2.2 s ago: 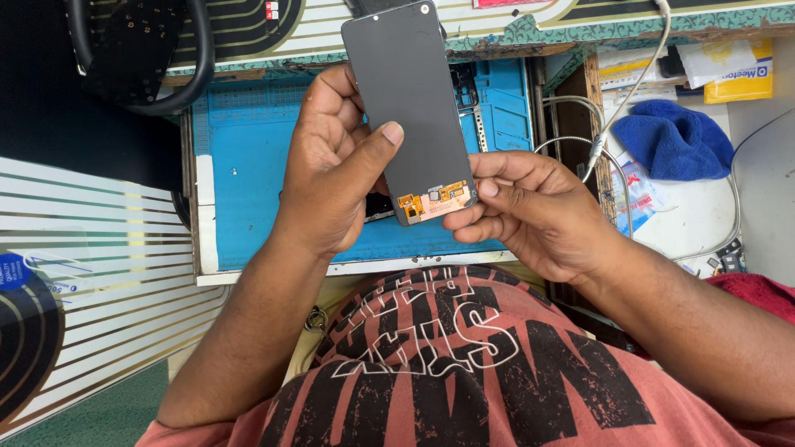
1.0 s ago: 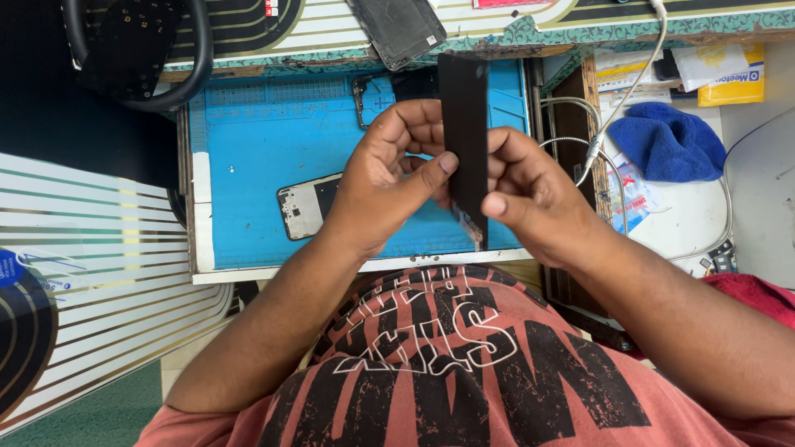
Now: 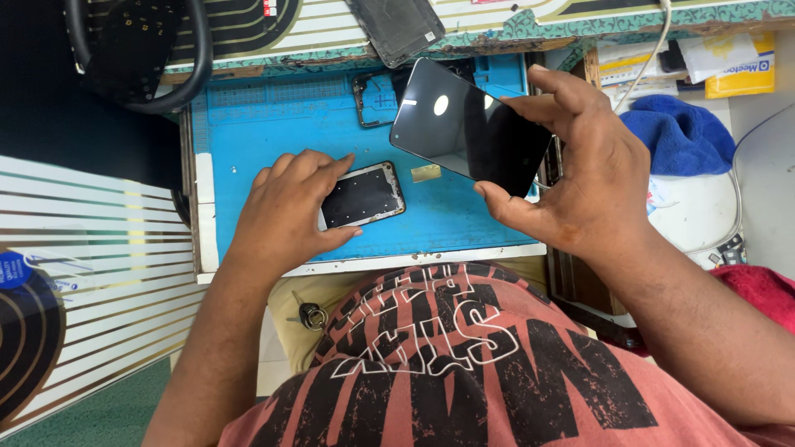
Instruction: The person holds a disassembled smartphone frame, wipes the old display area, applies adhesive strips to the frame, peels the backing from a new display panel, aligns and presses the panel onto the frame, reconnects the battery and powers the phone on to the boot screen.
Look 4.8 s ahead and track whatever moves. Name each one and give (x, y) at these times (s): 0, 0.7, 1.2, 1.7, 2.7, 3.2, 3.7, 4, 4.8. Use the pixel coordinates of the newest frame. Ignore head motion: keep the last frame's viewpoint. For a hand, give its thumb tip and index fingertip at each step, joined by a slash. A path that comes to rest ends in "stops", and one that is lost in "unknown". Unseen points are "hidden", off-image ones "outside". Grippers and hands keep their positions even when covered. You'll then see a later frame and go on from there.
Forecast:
black phone display panel: (472, 130) (485, 94) (474, 115) (475, 120) (509, 103) (493, 119) (486, 119) (475, 122) (460, 128)
opened smartphone frame with battery: (347, 200) (303, 137) (350, 144) (370, 137) (404, 128) (407, 136) (448, 129) (463, 126) (470, 127)
left hand: (351, 237)/(351, 158) (289, 175)/(328, 82) (325, 192)/(374, 87) (343, 187)/(371, 88) (368, 132)/(391, 99) (399, 146)/(405, 97) (427, 159)/(437, 96) (433, 174)/(441, 102) (455, 173)/(455, 110)
right hand: (481, 182)/(541, 78) (495, 178)/(533, 73) (484, 184)/(519, 89) (484, 183)/(522, 97) (519, 145)/(494, 105) (508, 157)/(472, 127) (481, 188)/(486, 111) (476, 198)/(483, 111) (472, 202)/(484, 108)

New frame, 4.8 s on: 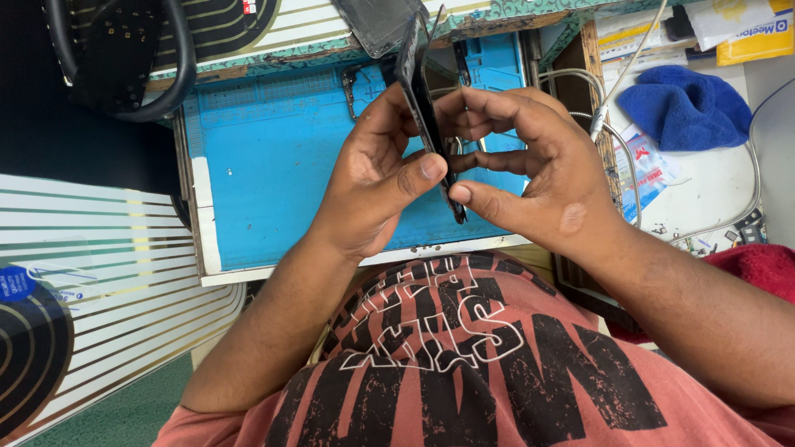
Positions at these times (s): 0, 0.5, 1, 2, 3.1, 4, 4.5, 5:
black phone display panel: (442, 118) (438, 120) (436, 124) (447, 133) (453, 151) (470, 162) (469, 163) (469, 151)
opened smartphone frame with battery: (429, 122) (432, 120) (430, 125) (443, 137) (454, 139) (469, 156) (469, 159) (469, 151)
left hand: (437, 166)/(437, 100) (443, 165)/(436, 90) (446, 181)/(440, 93) (413, 166)/(397, 78) (293, 159)/(377, 100) (406, 154)/(406, 92) (415, 142)/(407, 109) (436, 175)/(404, 69)
right hand: (460, 194)/(466, 96) (458, 196)/(458, 101) (458, 200)/(455, 106) (458, 191)/(480, 81) (548, 156)/(509, 131) (549, 142)/(519, 132) (544, 132)/(503, 133) (552, 102)/(504, 97)

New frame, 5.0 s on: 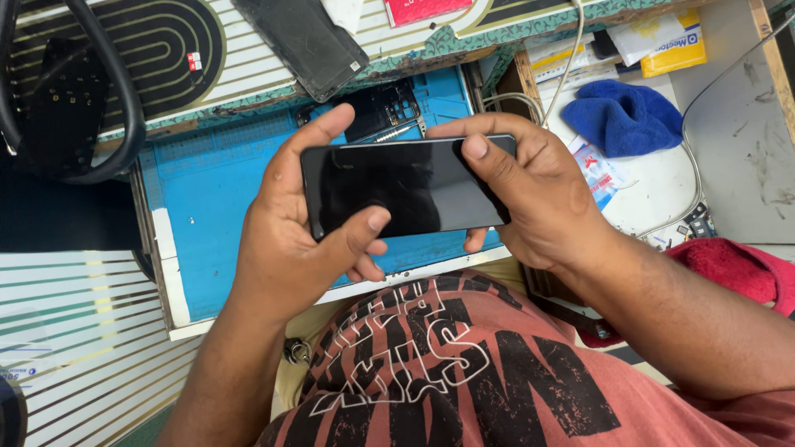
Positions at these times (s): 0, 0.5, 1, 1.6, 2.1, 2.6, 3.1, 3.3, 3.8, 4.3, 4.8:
black phone display panel: (410, 187) (384, 165) (379, 165) (395, 161) (396, 174) (405, 192) (422, 205) (422, 206) (424, 199) (421, 190) (404, 210)
opened smartphone frame with battery: (410, 187) (384, 165) (379, 165) (395, 164) (396, 179) (412, 207) (429, 208) (428, 209) (428, 202) (426, 195) (407, 213)
left hand: (379, 215)/(339, 117) (344, 190)/(314, 116) (345, 190)/(311, 120) (316, 183)/(321, 121) (295, 191)/(337, 153) (406, 226)/(398, 205) (413, 221)/(406, 216) (411, 219)/(399, 216) (408, 207)/(395, 205) (405, 205)/(393, 191) (339, 188)/(334, 194)
right hand: (477, 138)/(438, 134) (454, 218)/(449, 84) (470, 210)/(459, 70) (470, 201)/(457, 71) (456, 199)/(437, 162) (431, 219)/(423, 192) (422, 225)/(416, 198) (424, 224)/(416, 199) (421, 218)/(414, 189) (418, 214)/(412, 182) (411, 230)/(412, 185)

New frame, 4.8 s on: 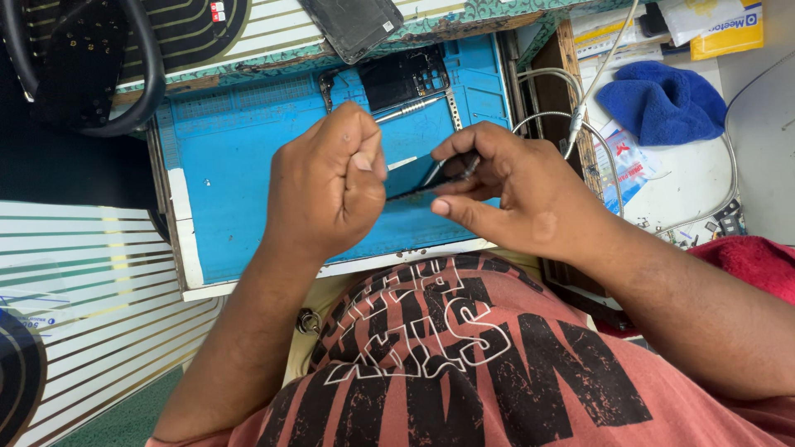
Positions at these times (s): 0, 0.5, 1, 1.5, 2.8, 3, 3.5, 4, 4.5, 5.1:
black phone display panel: (435, 184) (418, 159) (418, 162) (431, 161) (396, 166) (397, 167) (396, 169) (405, 170) (406, 178) (401, 179)
opened smartphone frame with battery: (437, 186) (418, 163) (418, 162) (431, 161) (394, 167) (395, 168) (394, 169) (403, 170) (397, 176) (392, 177)
left hand: (369, 155)/(363, 161) (358, 180)/(335, 96) (387, 222)/(318, 95) (385, 214)/(326, 88) (328, 185)/(290, 86) (336, 189)/(294, 92) (207, 237)/(284, 84) (256, 210)/(307, 102) (345, 226)/(325, 112) (348, 221)/(316, 121)
right hand: (441, 205)/(445, 157) (461, 210)/(459, 157) (470, 216)/(495, 67) (483, 199)/(513, 90) (496, 168)/(476, 138) (493, 170)/(475, 138) (490, 173)/(479, 126) (490, 175)/(463, 119) (475, 179)/(464, 144) (470, 185)/(453, 157)

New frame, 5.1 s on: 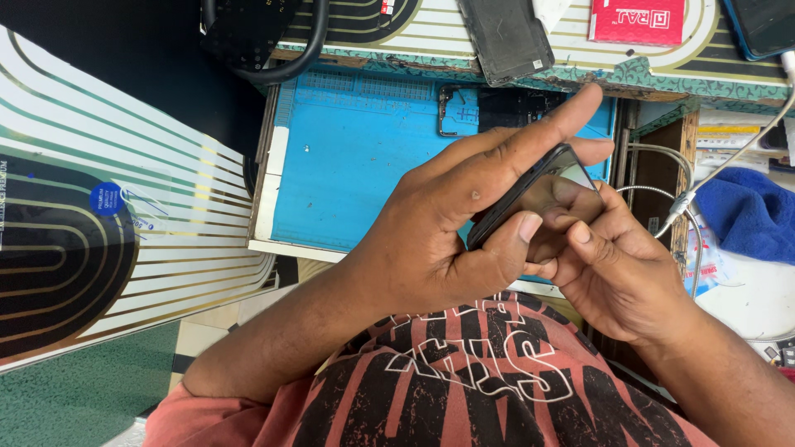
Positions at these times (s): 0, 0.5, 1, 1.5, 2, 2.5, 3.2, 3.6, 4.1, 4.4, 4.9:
opened smartphone frame with battery: (534, 200) (533, 198) (565, 187) (561, 190) (606, 250) (593, 270) (584, 280) stops
left hand: (514, 227)/(548, 130) (506, 209)/(533, 123) (536, 230)/(545, 125) (565, 247)/(547, 137) (530, 217)/(560, 198) (567, 220)/(590, 191) (553, 229)/(584, 205) (535, 236)/(573, 212) (546, 229)/(585, 203) (533, 234)/(580, 213) (535, 238)/(580, 214)
right hand: (586, 231)/(574, 200) (589, 232)/(577, 196) (608, 205)/(626, 206) (683, 198)/(620, 148) (629, 222)/(630, 204) (590, 253)/(587, 243) (581, 269)/(589, 259) (571, 274)/(579, 261) (577, 271)/(586, 260) (575, 272)/(584, 259) (575, 271)/(580, 252)

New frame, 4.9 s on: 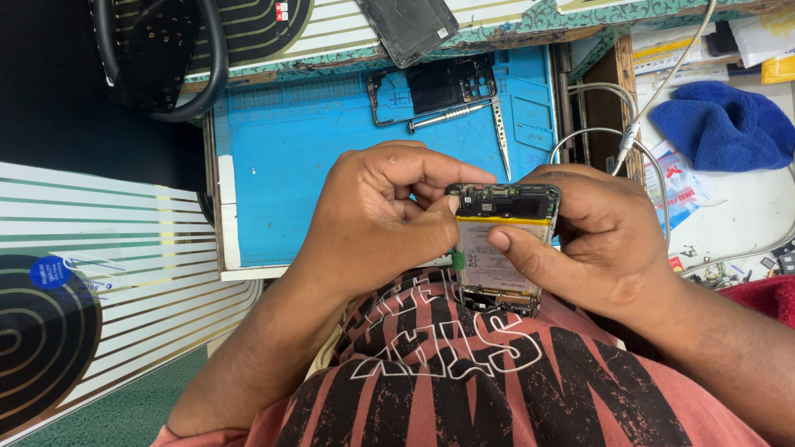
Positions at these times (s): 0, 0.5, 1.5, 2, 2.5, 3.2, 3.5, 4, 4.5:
opened smartphone frame with battery: (501, 251) (498, 251) (499, 242) (524, 190) (534, 169) stops
left hand: (451, 217)/(485, 185) (444, 213)/(481, 183) (451, 189)/(477, 168) (468, 204)/(485, 156) (463, 213)/(488, 180) (468, 210)/(491, 182) stops
right hand: (499, 241)/(502, 220) (502, 242)/(507, 230) (502, 227)/(494, 210) (546, 152)/(548, 131) (564, 135)/(569, 111) (569, 139)/(580, 121) (570, 138)/(581, 123) (575, 139)/(588, 123) (570, 144)/(587, 130)

